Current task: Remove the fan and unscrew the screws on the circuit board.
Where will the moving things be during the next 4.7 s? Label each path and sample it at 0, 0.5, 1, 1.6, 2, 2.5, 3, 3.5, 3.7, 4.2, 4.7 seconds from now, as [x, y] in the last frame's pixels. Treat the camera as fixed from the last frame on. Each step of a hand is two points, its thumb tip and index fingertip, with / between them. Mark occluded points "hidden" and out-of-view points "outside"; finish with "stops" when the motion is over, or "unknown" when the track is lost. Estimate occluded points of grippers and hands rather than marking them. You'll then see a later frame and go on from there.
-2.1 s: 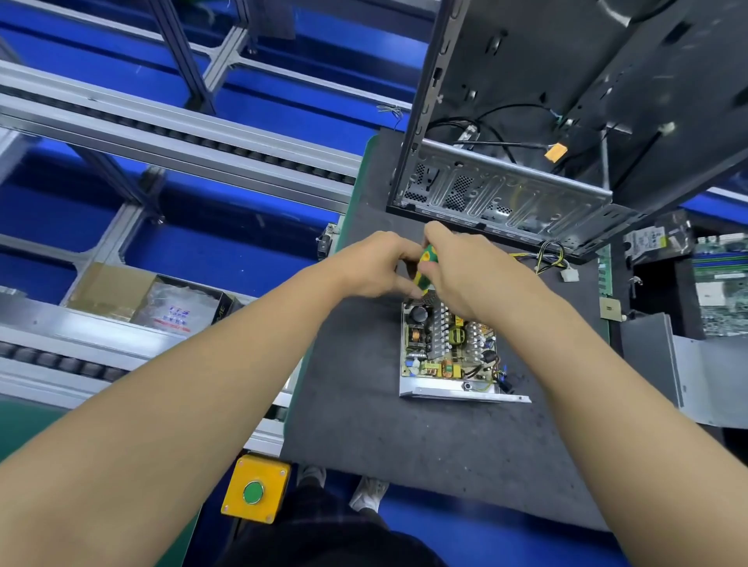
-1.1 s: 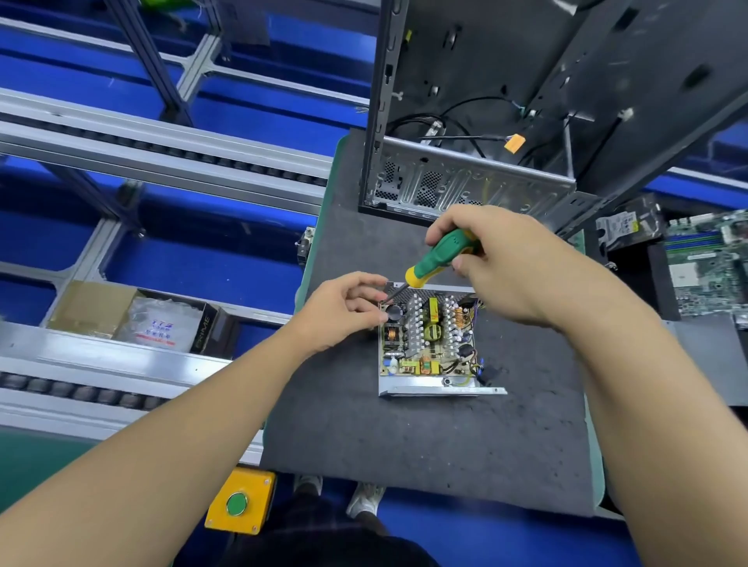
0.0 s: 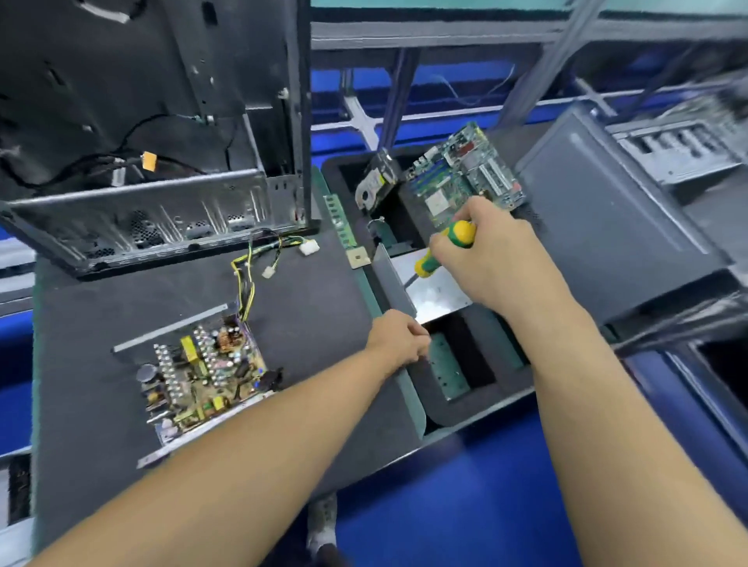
green and yellow screwdriver: [432, 261] [400, 264] [274, 285] [249, 282] [259, 292] [313, 277] [303, 283] [234, 316] [208, 312] [206, 315] [200, 319]
open power supply with circuit board and cables: [201, 380] [201, 380] [206, 382] [204, 391] [185, 396] [195, 404] [177, 414] [163, 398] stops
left hand: [420, 344]/[427, 346] [366, 322]/[383, 334] [218, 365]/[211, 347] [180, 405]/[211, 370] [262, 357]/[228, 330] [250, 362]/[241, 359] [232, 358]/[236, 353] [182, 327]/[188, 325] [179, 330]/[183, 328] [177, 331]/[180, 329] [185, 323]/[185, 330]
right hand: [436, 231]/[457, 231] [405, 225]/[425, 234] [264, 247]/[292, 260] [242, 242]/[266, 252] [249, 254]/[276, 261] [314, 235]/[342, 250] [309, 242]/[335, 257] [227, 286]/[246, 291] [206, 286]/[223, 289] [198, 298]/[214, 296] [181, 302]/[216, 296]

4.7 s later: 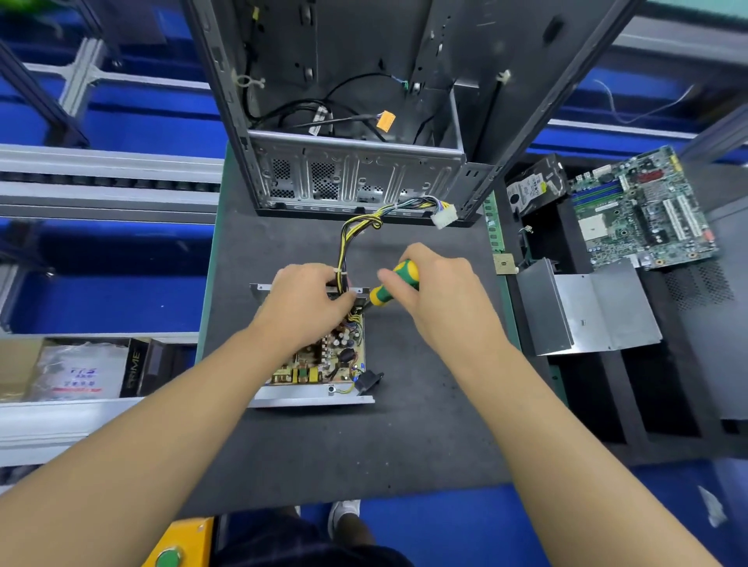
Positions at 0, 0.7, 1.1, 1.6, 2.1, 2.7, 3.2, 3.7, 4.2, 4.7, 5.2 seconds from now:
green and yellow screwdriver: [387, 290] [379, 289] [377, 290] [373, 286] [360, 291] [367, 287] [370, 282] [376, 286] [369, 288] [376, 289] [376, 292]
left hand: [356, 286]/[351, 292] [353, 285]/[347, 292] [355, 284]/[349, 293] [359, 285]/[353, 292] [354, 282]/[336, 303] [354, 282]/[336, 301] [358, 280]/[343, 298] [353, 278]/[341, 299] [358, 278]/[346, 292] stops
right hand: [380, 269]/[404, 272] [372, 271]/[392, 268] [368, 271]/[388, 263] [361, 280]/[373, 261] [342, 279]/[359, 270] [350, 262]/[367, 256] [370, 282]/[361, 247] [351, 280]/[356, 283] [380, 290]/[365, 256] [382, 275]/[363, 238] [399, 292]/[365, 274]

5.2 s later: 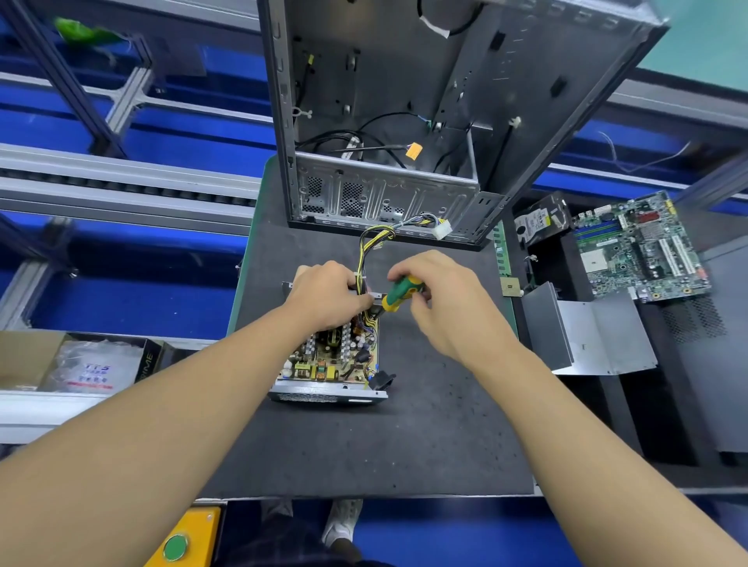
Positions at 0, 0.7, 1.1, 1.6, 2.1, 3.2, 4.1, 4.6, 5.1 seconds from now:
right hand: [418, 296]/[389, 278] [412, 288]/[394, 260] [380, 282]/[378, 290] [404, 289]/[376, 263] [403, 281]/[387, 241] [405, 281]/[388, 247] [413, 291]/[399, 271] [395, 289]/[393, 263] [389, 270]/[406, 248]

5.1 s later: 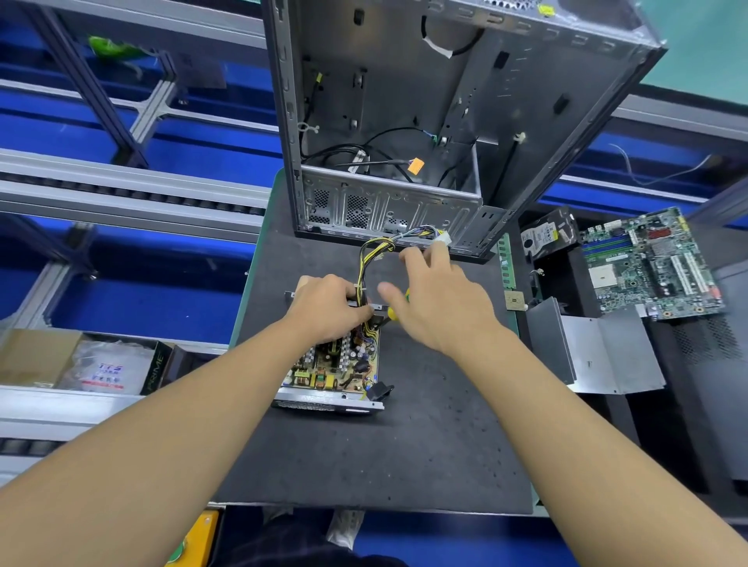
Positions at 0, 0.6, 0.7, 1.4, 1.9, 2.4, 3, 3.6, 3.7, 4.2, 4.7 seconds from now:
green and yellow screwdriver: [395, 310] [414, 302] [418, 301] [443, 366] [416, 347] [395, 333] [391, 339] [393, 337] [393, 336] [395, 335] [401, 400]
left hand: [374, 298]/[363, 314] [376, 296]/[370, 305] [376, 296]/[370, 305] [376, 298]/[370, 309] [373, 294]/[365, 306] [373, 295]/[369, 305] [373, 295]/[370, 307] [373, 294]/[368, 302] [373, 295]/[369, 304] [357, 328]/[338, 299] [374, 322]/[350, 317]
right hand: [388, 282]/[406, 260] [416, 294]/[417, 283] [420, 293]/[421, 282] [397, 299]/[386, 300] [388, 331]/[384, 327] [380, 326]/[384, 327] [380, 328]/[379, 332] stops

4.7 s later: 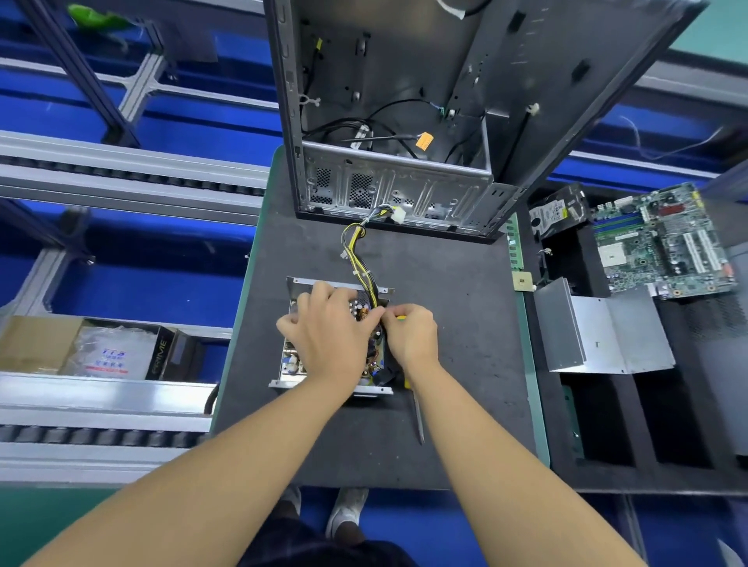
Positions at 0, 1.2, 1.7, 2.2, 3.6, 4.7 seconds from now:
green and yellow screwdriver: [409, 383] [414, 381] [431, 307] [424, 391] [424, 403] [409, 337]
left hand: [381, 306]/[356, 301] [364, 305]/[357, 321] [367, 309]/[359, 329] [356, 298]/[349, 317] [327, 345]/[351, 329] [375, 342]/[384, 346]
right hand: [387, 309]/[382, 312] [380, 321]/[377, 309] [425, 274]/[423, 262] [378, 342]/[377, 355] [383, 341]/[368, 349] [400, 312]/[406, 312]

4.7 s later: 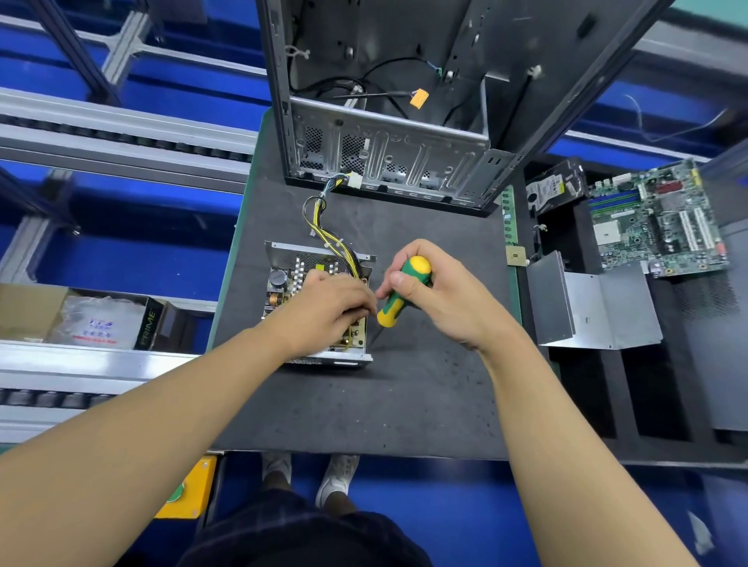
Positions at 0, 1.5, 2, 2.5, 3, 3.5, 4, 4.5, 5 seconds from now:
green and yellow screwdriver: [397, 300] [389, 300] [378, 307] [381, 311] [382, 310] [378, 314] stops
left hand: [364, 309]/[373, 314] [363, 312]/[369, 319] [367, 335]/[364, 328] [372, 337]/[361, 333] [373, 335]/[366, 328] [373, 338]/[354, 334] [373, 333]/[370, 343] [372, 338]/[362, 334] [372, 337]/[363, 337]
right hand: [389, 275]/[395, 275] [376, 287]/[383, 281] [364, 307]/[366, 298] [368, 312]/[367, 302] [369, 307]/[369, 300] [369, 317]/[363, 310] [357, 316]/[356, 305] [365, 311]/[365, 302] [365, 314]/[363, 305]

